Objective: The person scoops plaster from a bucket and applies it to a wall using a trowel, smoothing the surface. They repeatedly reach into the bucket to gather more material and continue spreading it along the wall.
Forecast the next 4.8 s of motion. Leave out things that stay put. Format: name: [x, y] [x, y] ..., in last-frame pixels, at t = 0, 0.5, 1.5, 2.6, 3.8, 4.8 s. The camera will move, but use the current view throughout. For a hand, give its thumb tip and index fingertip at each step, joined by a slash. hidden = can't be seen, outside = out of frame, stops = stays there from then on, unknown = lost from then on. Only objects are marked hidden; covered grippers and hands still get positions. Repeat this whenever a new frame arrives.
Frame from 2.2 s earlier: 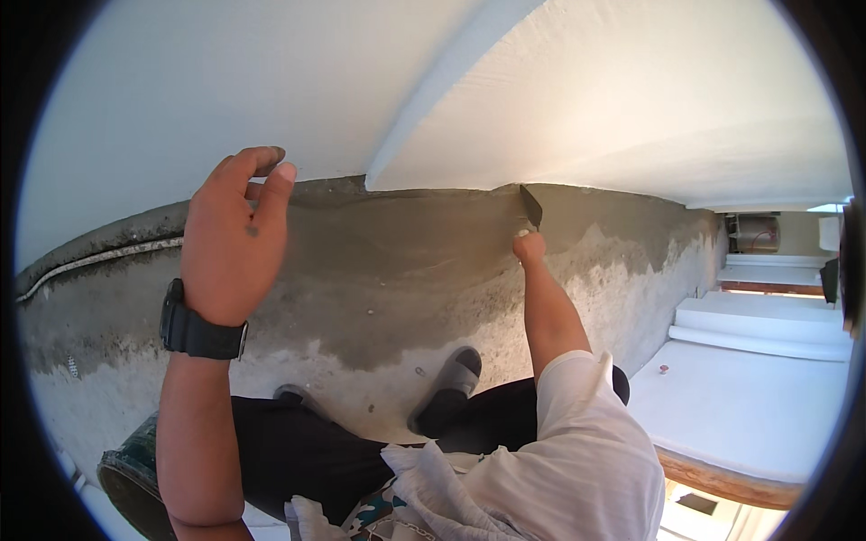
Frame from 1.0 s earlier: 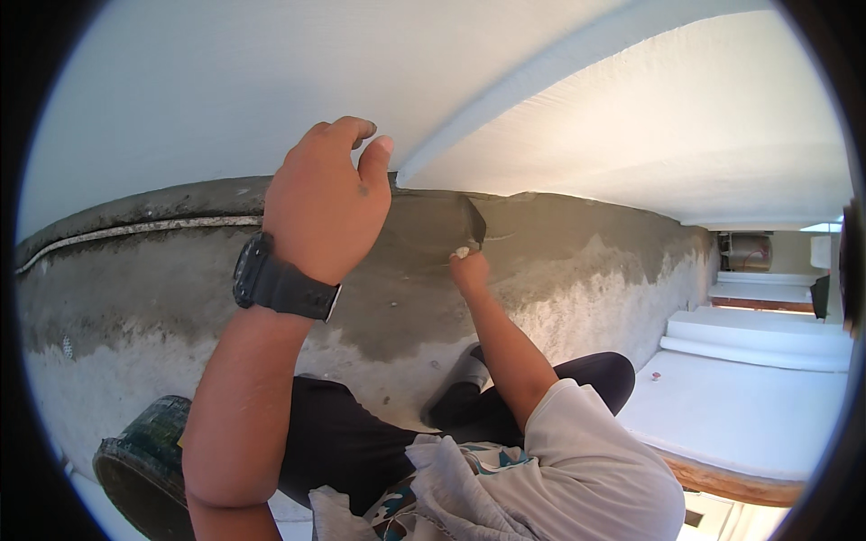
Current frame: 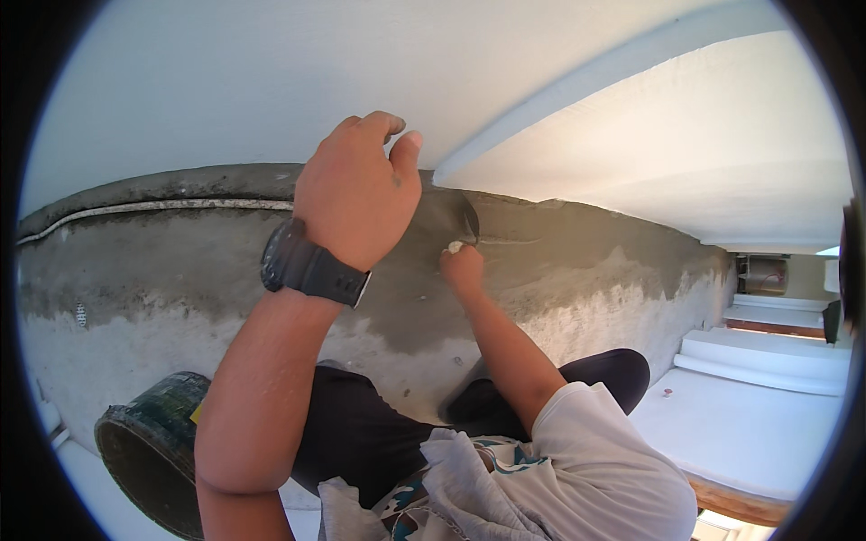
metal trowel with a white handle: [468, 226] [449, 225] [481, 236] [386, 239] [429, 219] [379, 214]
left hand: [410, 137]/[389, 129] [395, 138]/[374, 132] [408, 133]/[388, 126] [367, 126]/[352, 123] [316, 135]/[306, 136] [272, 156]/[266, 160]
right hand: [446, 252]/[454, 256] [438, 255]/[449, 247] [463, 264]/[477, 260] [345, 243]/[351, 261] [399, 243]/[410, 251] [389, 237]/[398, 228]

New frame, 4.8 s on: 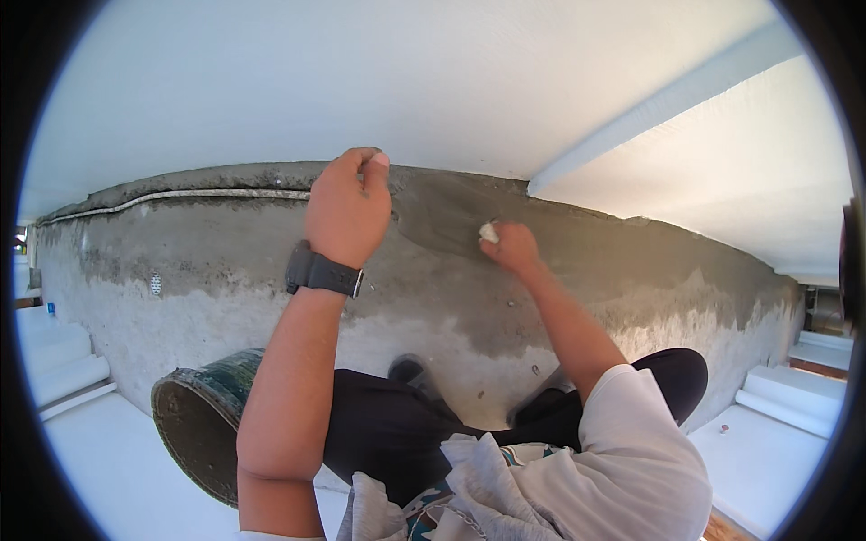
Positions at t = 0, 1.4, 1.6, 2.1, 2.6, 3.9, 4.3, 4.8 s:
metal trowel with a white handle: [474, 219] [426, 212] [468, 217] [539, 244] [516, 276] [417, 233] [452, 222] [383, 218]
left hand: [382, 156]/[374, 159] [396, 151]/[386, 154] [399, 144]/[390, 147] [422, 130]/[409, 132] [400, 133]/[384, 137] [370, 141]/[354, 144] [367, 140]/[351, 144] [351, 145]/[336, 150]
right hand: [482, 242]/[490, 234] [450, 239]/[453, 230] [478, 238]/[483, 229] [507, 269]/[513, 275] [473, 280]/[477, 294] [378, 251]/[390, 262] [426, 247]/[439, 253] [383, 251]/[398, 246]

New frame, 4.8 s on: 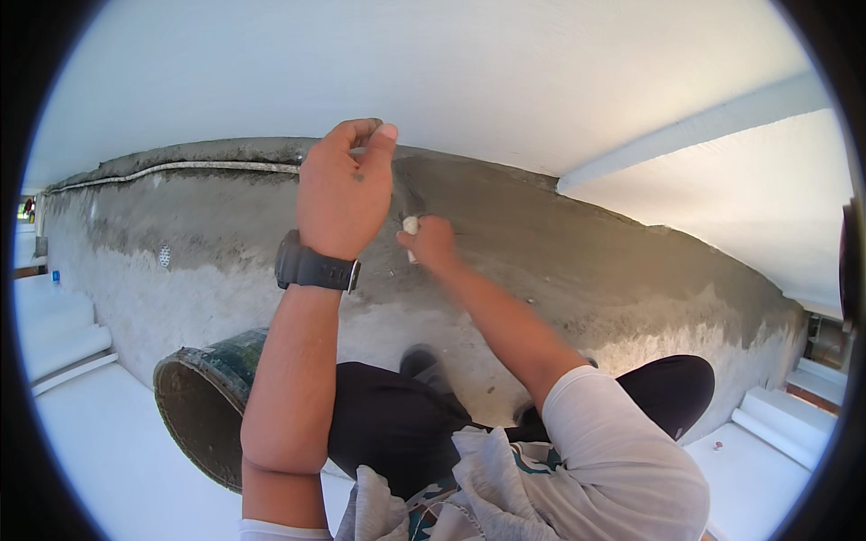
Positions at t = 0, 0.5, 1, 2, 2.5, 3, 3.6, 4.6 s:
metal trowel with a white handle: [407, 203] [419, 183] [416, 194] [443, 225] [396, 205] [425, 190] [495, 211] [540, 227]
left hand: [391, 126]/[372, 130] [379, 135]/[366, 138] [379, 133]/[362, 137] [393, 125]/[381, 134] [412, 119]/[395, 126] [429, 116]/[401, 123] [481, 107]/[451, 112] [546, 113]/[515, 115]
right hand: [404, 237]/[420, 232] [433, 221]/[443, 211] [444, 222]/[448, 209] [457, 252]/[469, 245] [396, 232]/[411, 239] [423, 213]/[427, 236] [484, 229]/[485, 252] [545, 238]/[541, 252]

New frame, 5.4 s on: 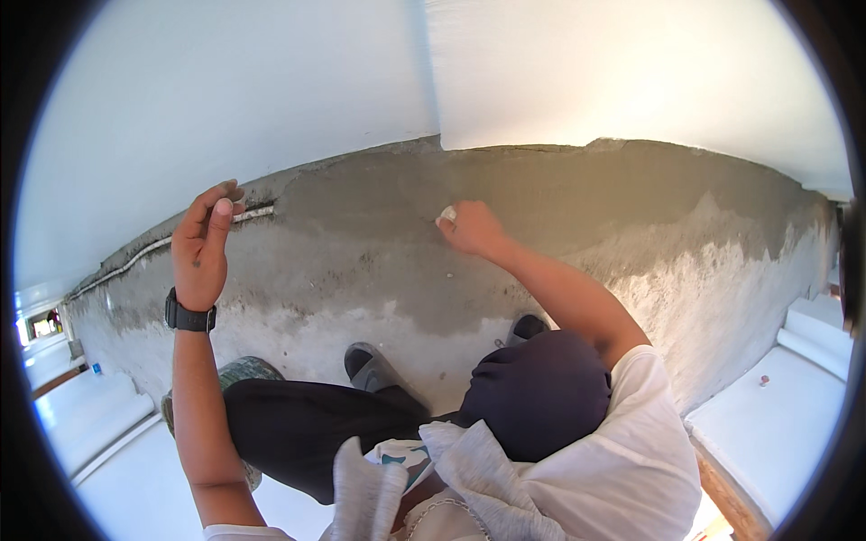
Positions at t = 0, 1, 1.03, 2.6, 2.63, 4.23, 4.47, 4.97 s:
metal trowel with a white handle: [432, 200] [516, 180] [524, 177] [525, 186] [528, 185] [593, 182] [541, 183] [613, 183]
left hand: [225, 205]/[232, 187] [240, 207]/[247, 192] [238, 207]/[245, 193] [262, 195]/[270, 180] [261, 195]/[269, 181] [268, 189]/[276, 177] [285, 181]/[293, 169] [279, 182]/[285, 173]
right hand: [442, 221]/[456, 222] [528, 194]/[543, 197] [535, 194]/[550, 196] [546, 211]/[558, 211] [550, 210]/[562, 210] [589, 204]/[598, 210] [559, 207]/[570, 211] [625, 204]/[633, 211]

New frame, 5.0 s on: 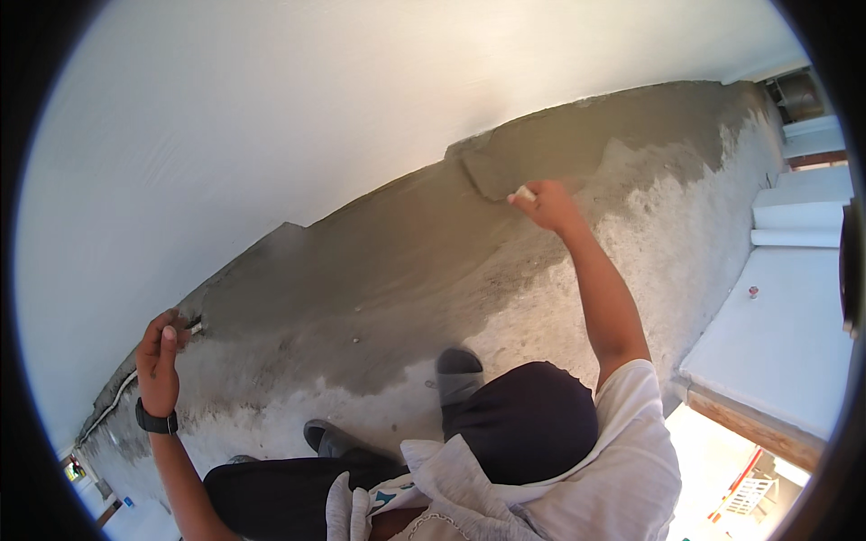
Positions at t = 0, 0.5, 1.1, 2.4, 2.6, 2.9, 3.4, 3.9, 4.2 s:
metal trowel with a white handle: [491, 181] [537, 153] [577, 144] [624, 134] [616, 127] [605, 124] [564, 143] [495, 176] [467, 205]
left hand: [168, 326]/[175, 312] [173, 326]/[180, 312] [175, 323]/[185, 318] [189, 335]/[192, 337] [162, 327]/[160, 327] [157, 350]/[154, 352] [164, 347]/[158, 344] [171, 364]/[164, 355] [177, 363]/[169, 355]
right hand: [510, 199]/[525, 201] [546, 173]/[558, 176] [583, 158]/[593, 167] [629, 145]/[635, 156] [623, 139]/[634, 146] [612, 135]/[624, 142] [573, 160]/[586, 166] [511, 200]/[528, 201] [483, 233]/[500, 229]

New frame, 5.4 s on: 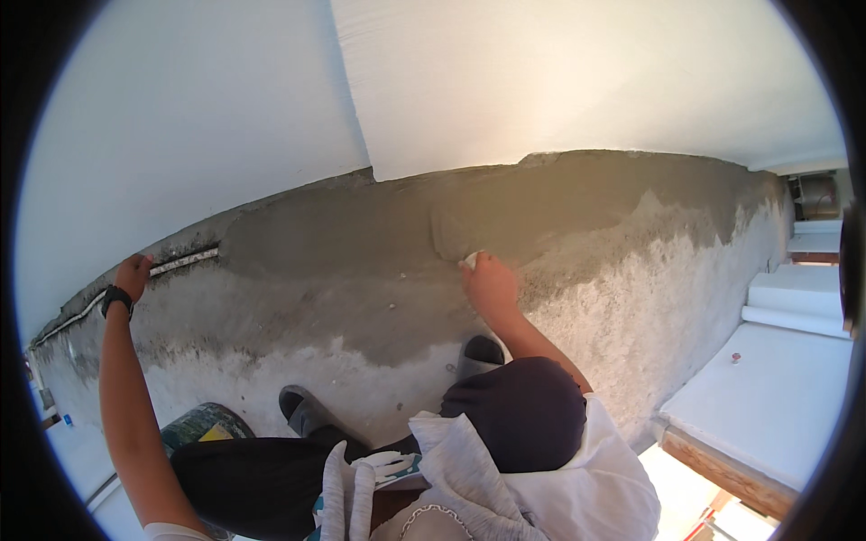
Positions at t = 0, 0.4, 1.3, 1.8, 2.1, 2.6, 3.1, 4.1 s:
metal trowel with a white handle: [453, 237] [527, 202] [407, 239] [391, 239] [404, 224] [389, 211] [503, 203] [362, 225]
left hand: [150, 256]/[148, 265] [159, 308]/[162, 319] [166, 303]/[171, 315] [175, 294]/[177, 302] [176, 292]/[179, 303] [173, 288]/[176, 298] [173, 288]/[175, 298] [181, 287]/[183, 296]
right hand: [463, 264]/[481, 263] [524, 225]/[538, 233] [431, 263]/[451, 257] [412, 270]/[428, 259] [425, 251]/[436, 235] [409, 242]/[421, 227] [503, 238]/[519, 236] [371, 257]/[388, 250]

